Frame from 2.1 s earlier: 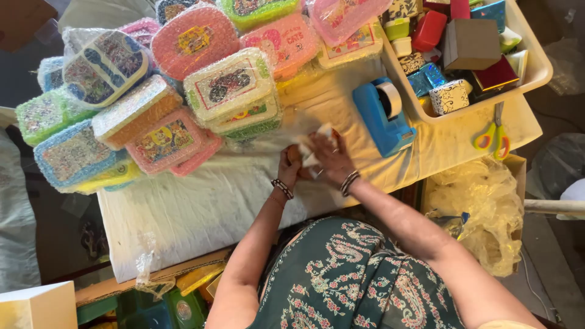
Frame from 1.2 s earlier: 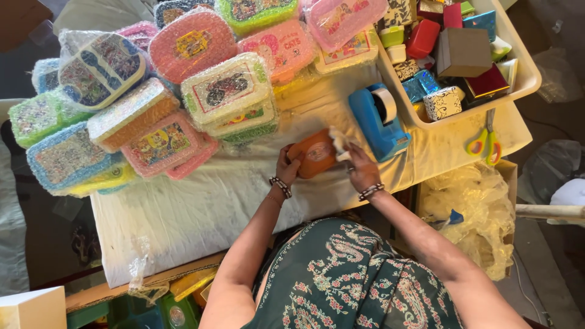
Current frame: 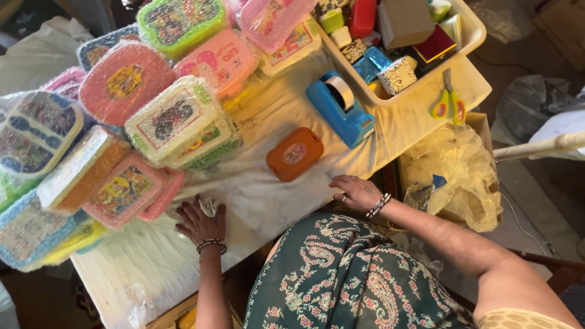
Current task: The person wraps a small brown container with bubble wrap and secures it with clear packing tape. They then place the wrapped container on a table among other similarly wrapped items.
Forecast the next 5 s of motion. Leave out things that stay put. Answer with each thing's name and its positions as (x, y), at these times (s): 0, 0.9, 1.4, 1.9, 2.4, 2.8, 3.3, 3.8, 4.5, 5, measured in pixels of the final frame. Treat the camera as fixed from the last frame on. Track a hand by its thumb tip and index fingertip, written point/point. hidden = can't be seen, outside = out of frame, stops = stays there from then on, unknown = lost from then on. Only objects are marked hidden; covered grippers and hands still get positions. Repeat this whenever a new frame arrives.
blue and silver foil wrapper: (427, 190) (425, 205) (425, 209) (474, 194) (426, 169) (410, 178) (404, 167) (426, 171) (509, 241) hidden
left hand: (224, 208)/(195, 196) (239, 189)/(222, 183) (290, 168)/(281, 152) (309, 163)/(302, 150) (412, 187)/(410, 153) (382, 177)/(390, 169) (368, 172)/(380, 162) (392, 172)/(404, 165) (365, 170)/(363, 162) (374, 178)/(370, 169)
right hand: (334, 198)/(332, 188) (414, 169)/(424, 159) (438, 205)/(438, 206) (485, 164)/(473, 163) (416, 162)/(406, 160) (402, 190)/(415, 162) (433, 171)/(439, 164) (417, 175)/(407, 163) (536, 205)/(556, 203) (424, 185)/(423, 183)

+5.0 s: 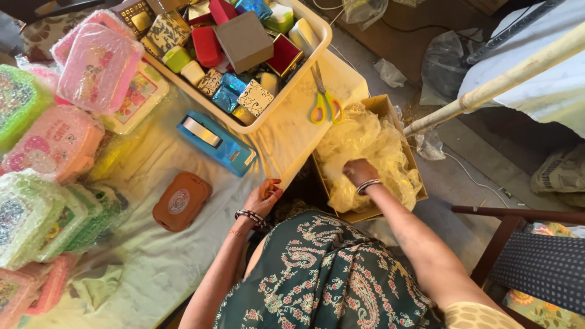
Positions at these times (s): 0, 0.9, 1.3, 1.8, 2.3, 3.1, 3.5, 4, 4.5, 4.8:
bubble wrap sheet: (340, 174) (321, 171) (311, 191) (266, 177) (280, 177) (290, 174) (286, 171) (278, 190) (228, 198) (211, 196)
left hand: (281, 191)/(279, 182) (311, 179)/(308, 169) (303, 193)/(306, 188) (244, 154)/(252, 145) (248, 154)/(272, 142) (259, 164)/(256, 152) (241, 166)/(240, 151) (264, 171)/(270, 160) (193, 199)/(189, 183) (179, 188)/(183, 186)
right hand: (347, 176)/(347, 174) (335, 171)/(329, 154) (348, 174)/(343, 164) (363, 158)/(375, 154) (330, 151)/(331, 135) (320, 159)/(324, 156) (330, 166)/(336, 159) (281, 178)/(274, 150) (246, 157)/(245, 158) (218, 153)/(219, 161)

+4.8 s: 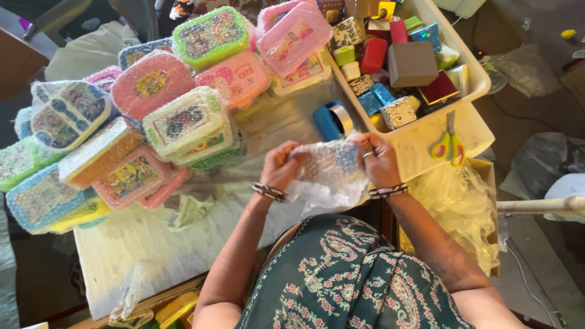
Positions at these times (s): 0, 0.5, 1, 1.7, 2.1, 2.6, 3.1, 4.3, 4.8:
bubble wrap sheet: (329, 172) (340, 152) (309, 146) (324, 163) (323, 169) (328, 170) (325, 174) (321, 175) (302, 156)
left hand: (305, 154)/(306, 154) (296, 164)/(309, 153) (284, 146)/(294, 142) (318, 161)/(307, 141) (322, 166)/(307, 162) (315, 160)/(292, 164) (318, 161)/(296, 164) (316, 160)/(307, 165) (303, 142)/(303, 150)
right hand: (359, 140)/(353, 147) (389, 115)/(376, 115) (371, 151)/(384, 130) (351, 159)/(363, 137) (344, 157)/(346, 151) (358, 154)/(358, 152) (342, 170)/(345, 147) (332, 163)/(337, 159) (317, 178)/(323, 172)

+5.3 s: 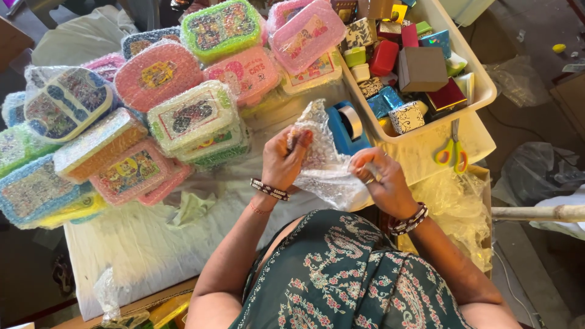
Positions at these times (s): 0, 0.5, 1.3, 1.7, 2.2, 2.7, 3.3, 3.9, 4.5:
bubble wrap sheet: (324, 166) (328, 166) (322, 161) (323, 172) (323, 171) (319, 172) (292, 162) (273, 162) (277, 163)
left hand: (306, 130)/(307, 137) (296, 141)/(299, 138) (307, 160)/(312, 137) (312, 154)/(315, 145) (325, 168)/(326, 159) (315, 159)/(320, 154) (277, 138)/(282, 134) (262, 145)/(264, 140) (262, 146)/(267, 144)
right hand: (353, 171)/(358, 168) (367, 158)/(372, 149) (339, 166)/(345, 145) (347, 153)/(349, 156) (351, 152)/(345, 155) (344, 169)/(349, 165) (408, 141)/(402, 138) (390, 133)/(391, 131) (387, 137)/(400, 130)

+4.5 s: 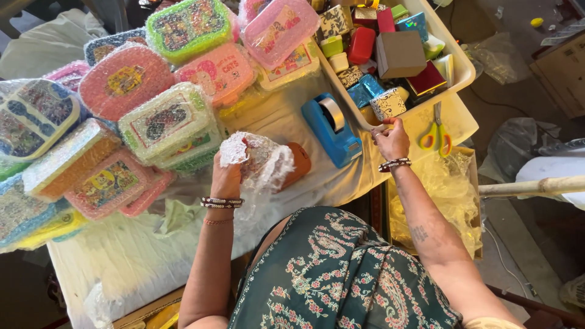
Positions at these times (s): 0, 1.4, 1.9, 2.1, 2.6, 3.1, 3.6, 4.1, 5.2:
bubble wrap sheet: (261, 164) (255, 165) (265, 164) (266, 159) (277, 158) (266, 164) (292, 159) (292, 168) (333, 186)
blue tape dispenser: (332, 130) (335, 128) (348, 147) (381, 172) (415, 144) (406, 142) stops
left hand: (244, 148)/(248, 146) (247, 156)/(252, 154) (258, 156)/(262, 154) (260, 151)/(262, 148) (274, 152)/(278, 154) (263, 160)/(266, 159) (284, 162)/(286, 157) (253, 146)/(259, 154) (323, 174)/(319, 174)
right hand: (372, 131)/(384, 123) (341, 153)/(362, 133) (362, 155)/(377, 139) (398, 176)/(411, 164) (397, 148)/(426, 155) (380, 161)/(409, 153) (364, 161)/(372, 148) (328, 153)/(327, 146) (343, 163)/(345, 162)

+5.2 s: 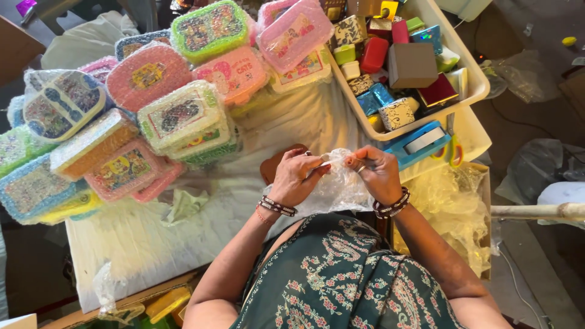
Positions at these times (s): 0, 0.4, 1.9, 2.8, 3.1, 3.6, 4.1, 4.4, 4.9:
small brown container: (281, 164) (281, 164) (281, 164) (281, 164) (281, 164) (281, 164) (284, 164) (326, 144) (341, 153)
bubble wrap sheet: (336, 183) (357, 184) (292, 179) (297, 172) (299, 174) (277, 161) (248, 156) (269, 153) (293, 174)
left hand: (327, 169)/(323, 170) (351, 165)/(345, 171) (274, 154)/(274, 150) (290, 189)/(284, 167) (293, 202)/(290, 177) (267, 175)/(273, 170) (238, 171)/(246, 162) (269, 166)/(267, 154) (320, 178)/(315, 159)
right hand: (348, 161)/(350, 160) (373, 164)/(373, 157) (310, 160)/(313, 161) (335, 150)/(338, 143) (339, 155)/(340, 151) (300, 153)/(297, 153) (297, 185)/(283, 149) (324, 171)/(336, 128) (340, 179)/(352, 137)

